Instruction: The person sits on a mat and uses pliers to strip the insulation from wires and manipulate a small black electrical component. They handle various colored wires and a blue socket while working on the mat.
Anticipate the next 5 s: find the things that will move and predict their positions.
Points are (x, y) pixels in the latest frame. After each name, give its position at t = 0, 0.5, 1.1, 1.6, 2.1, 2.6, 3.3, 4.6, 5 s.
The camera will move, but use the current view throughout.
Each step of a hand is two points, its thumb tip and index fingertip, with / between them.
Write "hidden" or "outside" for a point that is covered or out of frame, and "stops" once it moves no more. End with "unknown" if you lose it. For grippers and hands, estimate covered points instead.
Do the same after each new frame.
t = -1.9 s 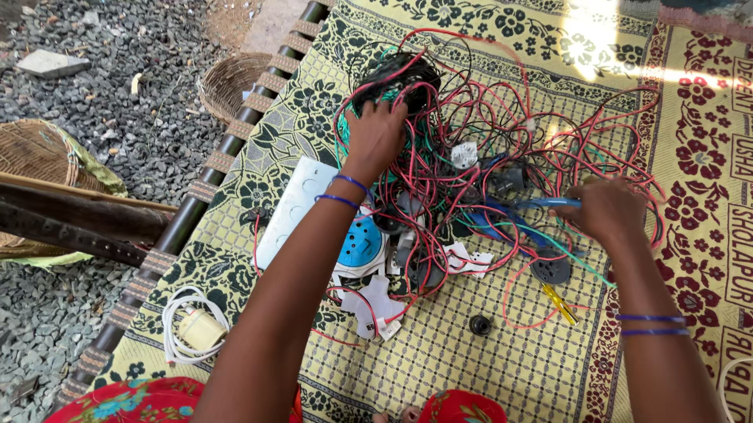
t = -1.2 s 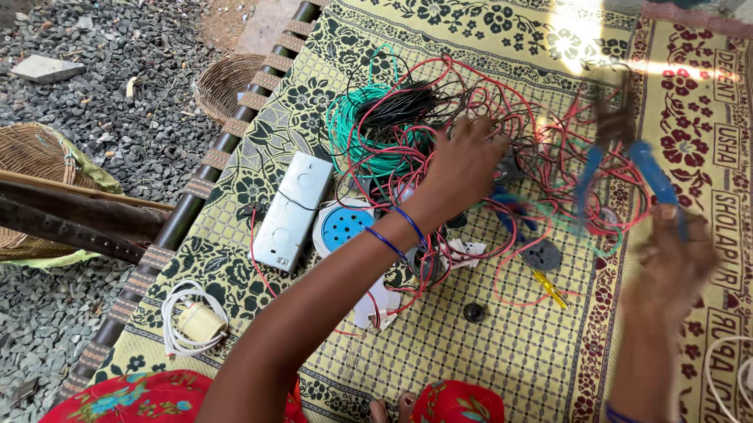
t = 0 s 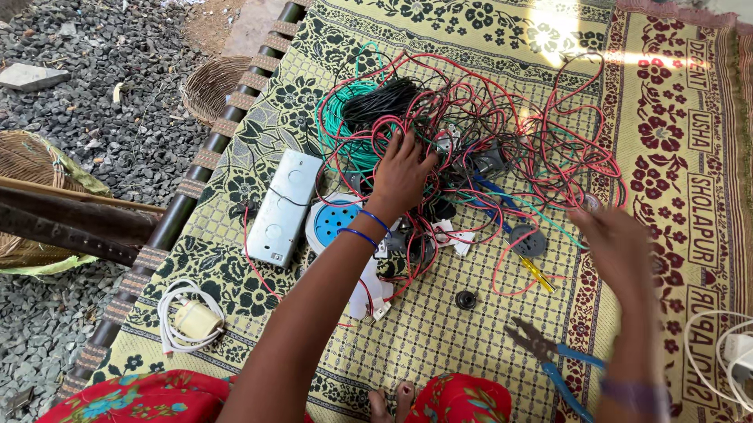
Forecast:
pliers with dark blue handles: (497, 201) (490, 190) (524, 205) (646, 227) (510, 254) (353, 282) (280, 291) (506, 318) (501, 323)
small black bulb holder with red lead: (241, 209) (241, 209) (241, 209) (241, 209) (241, 209) (241, 209) (241, 208) (294, 64) (393, 108)
tangle of red and black wires: (488, 143) (485, 140) (483, 142) (486, 146) (486, 152) (479, 168) stops
left hand: (420, 176)/(430, 155) (419, 194)/(435, 168) (421, 200)/(440, 167) (428, 194)/(449, 180) (423, 232)/(439, 208) (417, 251)/(419, 248) (256, 201)/(239, 198) (307, 86)/(312, 26) (399, 129)/(402, 81)
right hand: (579, 222)/(587, 234) (488, 199)/(522, 163) (546, 229)/(551, 220) (641, 239)/(653, 243) (537, 282)/(537, 259) (406, 292)/(426, 266) (379, 294)/(385, 276) (523, 326)/(536, 326) (504, 293)/(512, 295)

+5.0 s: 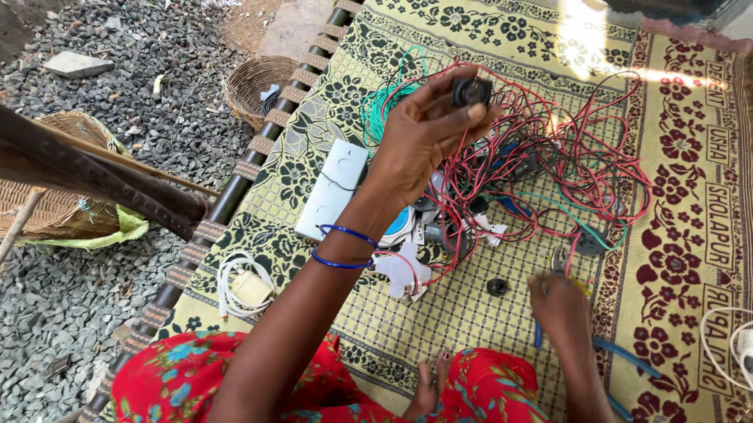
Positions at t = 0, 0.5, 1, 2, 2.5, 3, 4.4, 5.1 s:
wire stripper with blue grips: (509, 204) (507, 204) (553, 179) (541, 151) (562, 137) (487, 143) (306, 175) (289, 176)
small black bulb holder with red lead: (472, 93) (466, 121) (436, 118) (508, 153) (416, 130) (450, 154) (284, 135) (259, 127)
left hand: (475, 111)/(474, 72) (472, 137)/(466, 107) (447, 123)/(447, 99) (533, 167)/(517, 171) (438, 138)/(420, 124) (470, 158)/(472, 160) (283, 152)/(297, 118) (261, 149)/(277, 112)
right hand: (531, 279)/(538, 283) (518, 215)/(515, 201) (597, 185)/(583, 174) (570, 164)/(575, 167) (633, 163)/(617, 166) (517, 166)/(542, 135) (360, 222)/(354, 219) (351, 245)/(340, 242)

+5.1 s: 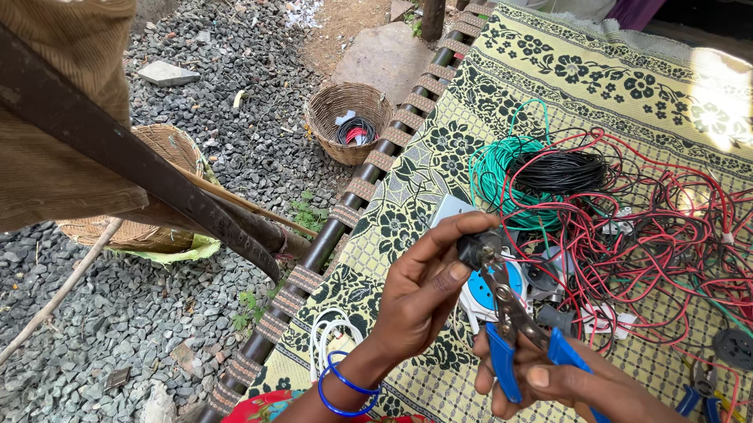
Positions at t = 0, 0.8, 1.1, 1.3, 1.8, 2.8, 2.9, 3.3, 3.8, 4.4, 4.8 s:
wire stripper with blue grips: (519, 320) (529, 331) (531, 330) (532, 335) (533, 340) (540, 332) (551, 335) (543, 338) (543, 339) stops
small black bulb holder with red lead: (479, 249) (481, 264) (481, 265) (482, 267) (483, 272) (487, 265) (481, 257) (484, 267) (486, 267) (492, 279) (490, 280)
left hand: (468, 268)/(483, 222) (471, 280)/(491, 246) (469, 285)/(491, 251) (470, 286)/(490, 251) (470, 290)/(491, 258) (468, 285)/(489, 235) (467, 281)/(488, 231) (470, 290)/(486, 251) (468, 290)/(489, 248) (475, 300)/(496, 259) (475, 302)/(493, 261)
right hand: (535, 375)/(490, 346) (542, 387)/(515, 341) (546, 382)/(516, 350) (543, 392)/(520, 349) (553, 396)/(519, 361) (551, 392)/(516, 348) (557, 347)/(516, 338) (555, 402)/(521, 334) (573, 404)/(527, 343) (575, 415)/(538, 351) (567, 402)/(541, 344)

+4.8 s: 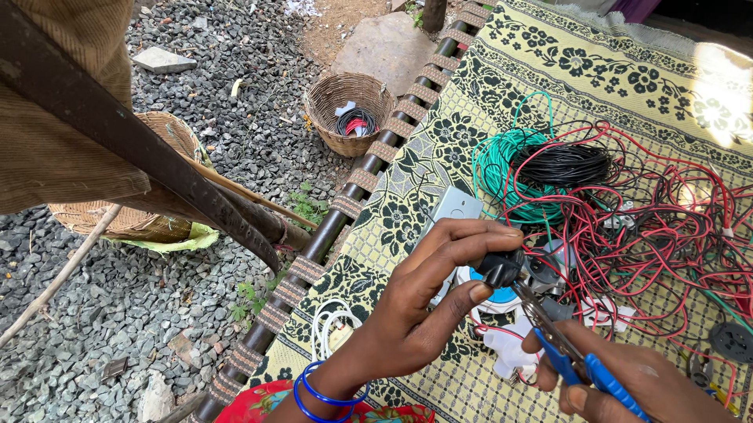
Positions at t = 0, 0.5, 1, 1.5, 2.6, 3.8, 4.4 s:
wire stripper with blue grips: (551, 333) (561, 329) (558, 325) (550, 314) (548, 323) (529, 308) (535, 312)
small black bulb holder with red lead: (501, 267) (492, 261) (496, 257) (487, 244) (492, 251) (478, 238) (481, 243)
left hand: (485, 289)/(505, 248) (480, 284)/(498, 242) (479, 270)/(503, 248) (482, 275)/(490, 240) (488, 287)/(497, 256) (475, 254)/(477, 233) (487, 271)/(487, 245)
right hand: (569, 391)/(542, 335) (576, 375)/(561, 313) (578, 385)/(550, 333) (577, 381)/(539, 308) (565, 370)/(564, 304) (545, 352)/(533, 301) (542, 356)/(532, 298)

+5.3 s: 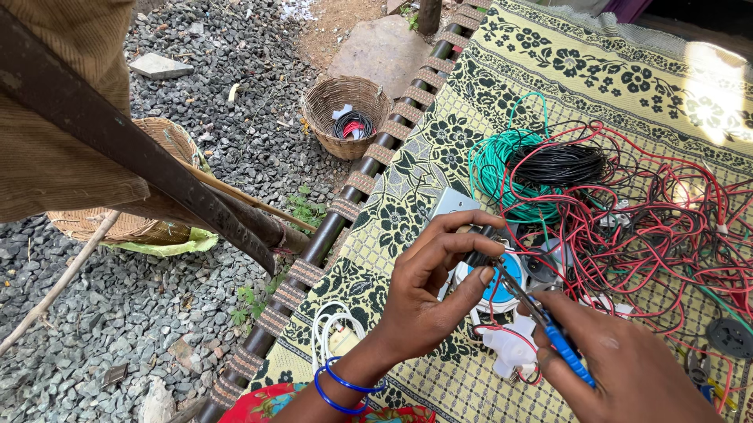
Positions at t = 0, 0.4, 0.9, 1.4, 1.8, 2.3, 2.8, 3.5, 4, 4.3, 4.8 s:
wire stripper with blue grips: (540, 317) (542, 313) (541, 297) (538, 297) (528, 298) (542, 290) (629, 227) (539, 256) stops
small black bulb holder with red lead: (482, 248) (481, 248) (474, 246) (476, 246) (470, 242) (483, 244) (446, 216) (468, 235) (465, 234) (465, 235) (467, 240)
left hand: (490, 275)/(498, 251) (490, 276)/(496, 250) (477, 271)/(486, 236) (474, 269)/(485, 231) (474, 265)/(482, 225) (482, 262)/(491, 228) (442, 222)/(444, 198) (467, 240)/(475, 220) (467, 240)/(474, 218) (467, 239)/(475, 220) (467, 242)/(478, 227)
right hand: (544, 352)/(542, 297) (546, 354)/(551, 294) (551, 337)/(566, 274) (551, 334)/(552, 276) (531, 337)/(518, 300) (541, 325)/(541, 277) (614, 285)/(606, 237) (548, 299)/(557, 216) (546, 294)/(560, 219) (543, 296)/(559, 217) (582, 297)/(567, 223)

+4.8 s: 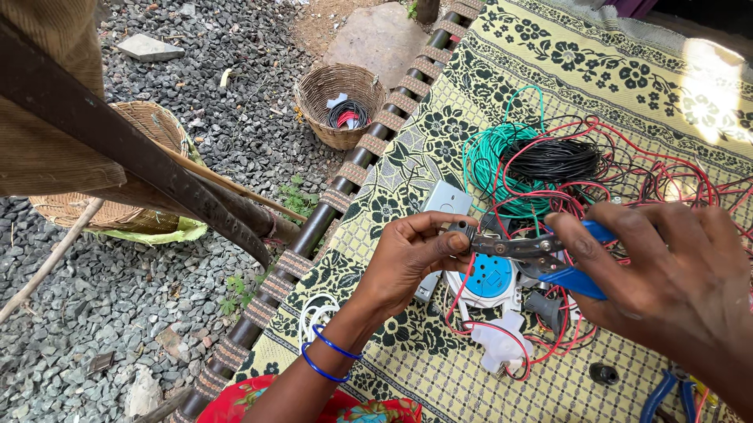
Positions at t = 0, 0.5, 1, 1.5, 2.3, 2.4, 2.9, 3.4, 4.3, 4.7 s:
wire stripper with blue grips: (535, 254) (536, 264) (551, 260) (539, 258) (538, 261) stops
left hand: (460, 237)/(472, 223) (471, 258)/(471, 218) (465, 256)/(461, 214) (468, 259)/(463, 218) (465, 259)/(461, 220) (463, 262)/(460, 221) (463, 266)/(461, 223) (462, 264)/(458, 222) (459, 248)/(459, 224) (457, 246)/(462, 226)
right hand: (574, 296)/(562, 221) (539, 304)/(543, 250) (568, 306)/(583, 226) (549, 295)/(568, 223) (546, 300)/(562, 232) (549, 300)/(565, 235) (553, 302)/(557, 240) (558, 316)/(556, 231) (561, 306)/(566, 235) (567, 311)/(565, 237)

